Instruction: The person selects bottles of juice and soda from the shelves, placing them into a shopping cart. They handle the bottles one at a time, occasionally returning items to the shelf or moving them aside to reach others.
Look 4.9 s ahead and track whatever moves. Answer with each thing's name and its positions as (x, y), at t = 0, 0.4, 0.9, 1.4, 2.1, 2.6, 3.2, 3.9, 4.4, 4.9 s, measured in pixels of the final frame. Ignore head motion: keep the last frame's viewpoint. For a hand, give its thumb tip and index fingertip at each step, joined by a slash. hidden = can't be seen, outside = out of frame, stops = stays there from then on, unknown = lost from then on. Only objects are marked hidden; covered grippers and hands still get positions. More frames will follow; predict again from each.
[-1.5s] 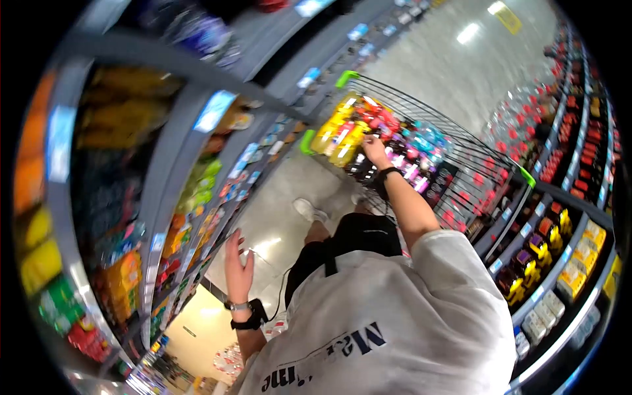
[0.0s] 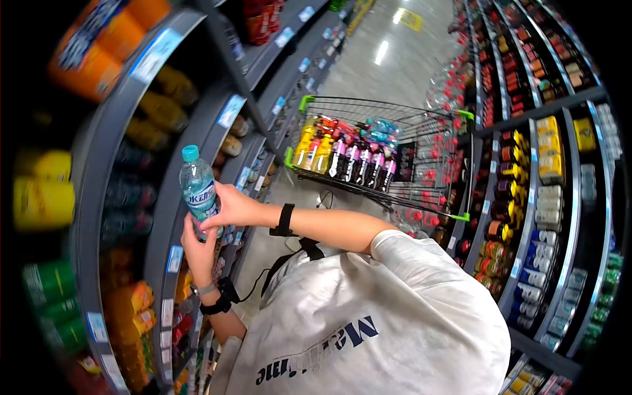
wire shopping cart with green corners: (380, 153) (380, 153) (380, 153) (380, 153) (380, 153) (370, 156) (369, 188) (363, 215) (342, 224) (342, 224)
teal drink bottle: (199, 191) (298, 142) (345, 123) (338, 113) (308, 174) stops
left hand: (214, 222)/(193, 207) (267, 166)/(261, 152) (269, 185)/(260, 174) (255, 204)/(245, 197) (238, 273)/(232, 261) (228, 333)/(215, 322) (261, 368)/(254, 359) (274, 389)/(264, 384) outside/(232, 394) outside
right hand: (204, 226)/(199, 189) (294, 157)/(296, 145) (356, 129)/(356, 121) (337, 131)/(340, 113) (350, 155)/(349, 159) (353, 180)/(358, 186) (336, 216)/(348, 215) (339, 252)/(337, 245) (210, 323)/(194, 300) (127, 314)/(108, 295)

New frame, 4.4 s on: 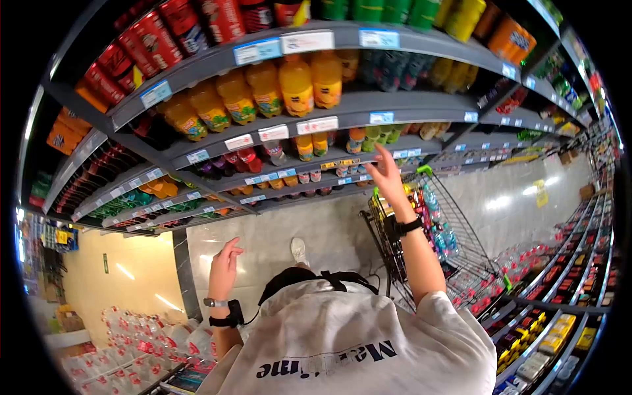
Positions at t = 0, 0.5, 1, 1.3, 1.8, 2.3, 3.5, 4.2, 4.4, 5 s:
orange juice bottle with orange cap: (327, 79) (330, 79) (320, 127) (340, 168) (408, 194) (428, 266) hidden hidden (429, 277) (429, 277)
orange juice bottle with orange cap: (296, 85) (296, 85) (296, 85) (296, 85) (296, 85) (296, 85) (296, 85) (316, 94) (342, 121) (446, 208)
left hand: (235, 249)/(237, 236) (186, 218)/(185, 204) (284, 153)/(287, 133) (335, 180)/(338, 158) (394, 200)/(399, 177) (395, 198)/(398, 175) (269, 179)/(266, 157) (245, 162)/(250, 145) (301, 157)/(302, 136) (422, 220)/(431, 208)
right hand: (367, 164)/(376, 142) (317, 79)/(340, 57) (317, 118)/(336, 110) (343, 158)/(351, 159) (417, 188)/(417, 187) (433, 256)/(443, 263) (348, 118)/(348, 110) (322, 87)/(319, 88) (343, 121)/(342, 122) (440, 209)/(445, 211)

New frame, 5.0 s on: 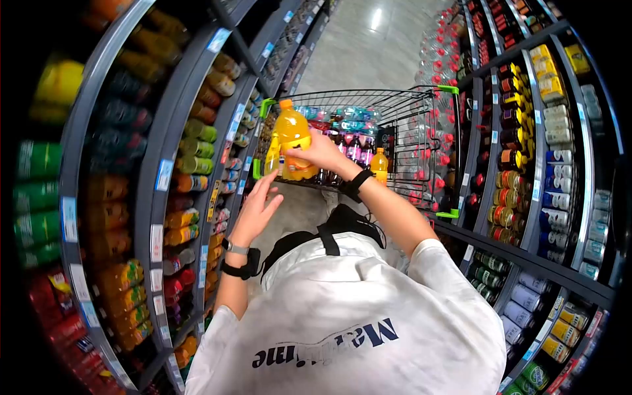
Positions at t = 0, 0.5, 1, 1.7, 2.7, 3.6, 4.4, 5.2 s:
orange juice bottle with orange cap: (293, 140) (363, 163) (362, 167) hidden (363, 162) stops
orange Qoo bottle with white cap: (117, 276) (117, 276) (117, 276) (117, 276) (140, 296) (293, 122) (348, 169) hidden
left hand: (280, 195)/(277, 170) (260, 198)/(254, 179) (235, 254)/(226, 237) (173, 330)/(160, 326) (168, 295)/(159, 288) (222, 157)/(208, 138) (169, 240)/(156, 224) (171, 366)/(159, 364)
right hand: (289, 149)/(302, 134) (353, 162)/(367, 167) (357, 178)/(364, 179) (132, 279)/(118, 257) (148, 315)/(135, 293) (288, 118)/(293, 108) (330, 169)/(336, 169) (132, 306)/(119, 292)

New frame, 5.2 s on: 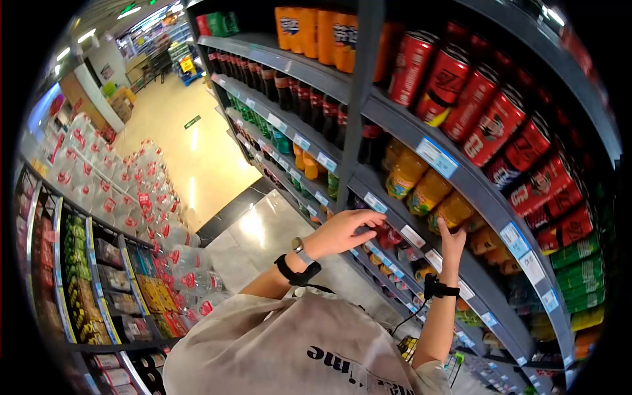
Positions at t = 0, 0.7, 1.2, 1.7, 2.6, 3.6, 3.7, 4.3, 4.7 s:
orange Qoo bottle with white cap: (452, 211) (450, 265) (445, 359) (407, 392) (390, 389) hidden hidden hidden (397, 387)
orange Qoo bottle with white cap: (429, 193) (429, 193) hidden hidden hidden (430, 192) (430, 190) (403, 262) (452, 351)
left hand: (374, 232)/(385, 214) (413, 276)/(425, 246) (435, 363)/(447, 352) (438, 388)/(452, 381) (445, 336)/(460, 323) (331, 207)/(339, 187) (325, 209)/(333, 189) (391, 269)/(398, 243) (439, 354)/(451, 334)
right hand: (440, 216)/(456, 207) (449, 270)/(453, 261) (455, 364)/(453, 357) (419, 394)/(409, 393) (404, 380)/(399, 383) (419, 190)/(442, 187) (418, 191)/(441, 189) (406, 261)/(414, 246) (452, 352)/(460, 341)

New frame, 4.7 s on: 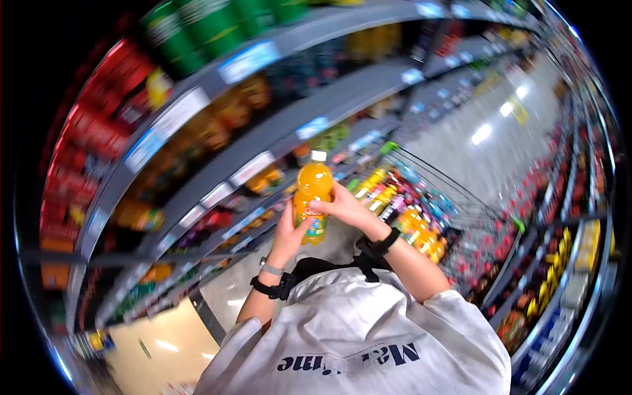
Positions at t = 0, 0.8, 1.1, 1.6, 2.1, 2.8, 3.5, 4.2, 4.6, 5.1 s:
orange Qoo bottle with white cap: (314, 198) (392, 204) (389, 210) (391, 216) hidden hidden (392, 212) stops
orange Qoo bottle with white cap: (138, 216) (138, 216) (138, 216) (138, 216) (138, 216) (137, 220) (275, 198) (376, 193) (366, 200) (342, 187)
left hand: (314, 215)/(298, 192) (317, 232)/(317, 223) (297, 256)/(301, 242) (273, 255)/(273, 241) (194, 277)/(189, 265) (167, 300)/(162, 290) (273, 217)/(269, 185) (311, 224)/(308, 207) (296, 240)/(289, 227) (284, 226)/(282, 209)
right hand: (310, 202)/(312, 181) (392, 195)/(410, 188) (386, 201)/(405, 195) (376, 212)/(379, 207) (222, 221)/(219, 213) (135, 237)/(126, 212) (266, 193)/(282, 166) (380, 173)/(395, 176) (369, 186)/(380, 185) (402, 209)/(403, 212)

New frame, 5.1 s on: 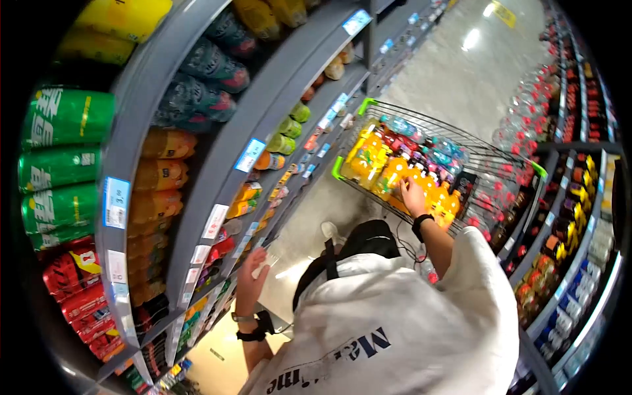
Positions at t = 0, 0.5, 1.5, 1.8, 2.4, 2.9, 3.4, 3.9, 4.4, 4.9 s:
wire shopping cart with green corners: (436, 173) (436, 181) (400, 220) (386, 235) (356, 263) (321, 291) (298, 307) (280, 321) (263, 344) (263, 344)
dark cola bottle with yellow cap: hidden hidden hidden hidden hidden (150, 346) (150, 346) (150, 346) (150, 345) (165, 367)
left hand: (267, 264)/(260, 246) (244, 278)/(243, 263) (242, 341)/(232, 330) (226, 362)/(204, 355) (204, 370)/(195, 364) (201, 371)/(196, 366) (202, 370)/(196, 365) (190, 364)/(184, 359) (145, 348)/(138, 346) (164, 372)/(158, 370)
right hand: (399, 179)/(402, 181) (393, 212)/(398, 213) (377, 277)/(382, 272) (366, 287)/(370, 277) (346, 303)/(340, 294) (319, 323)/(312, 313) (305, 334)/(304, 327) (296, 340)/(295, 335) (275, 338)/(274, 331) (243, 349)/(241, 344)

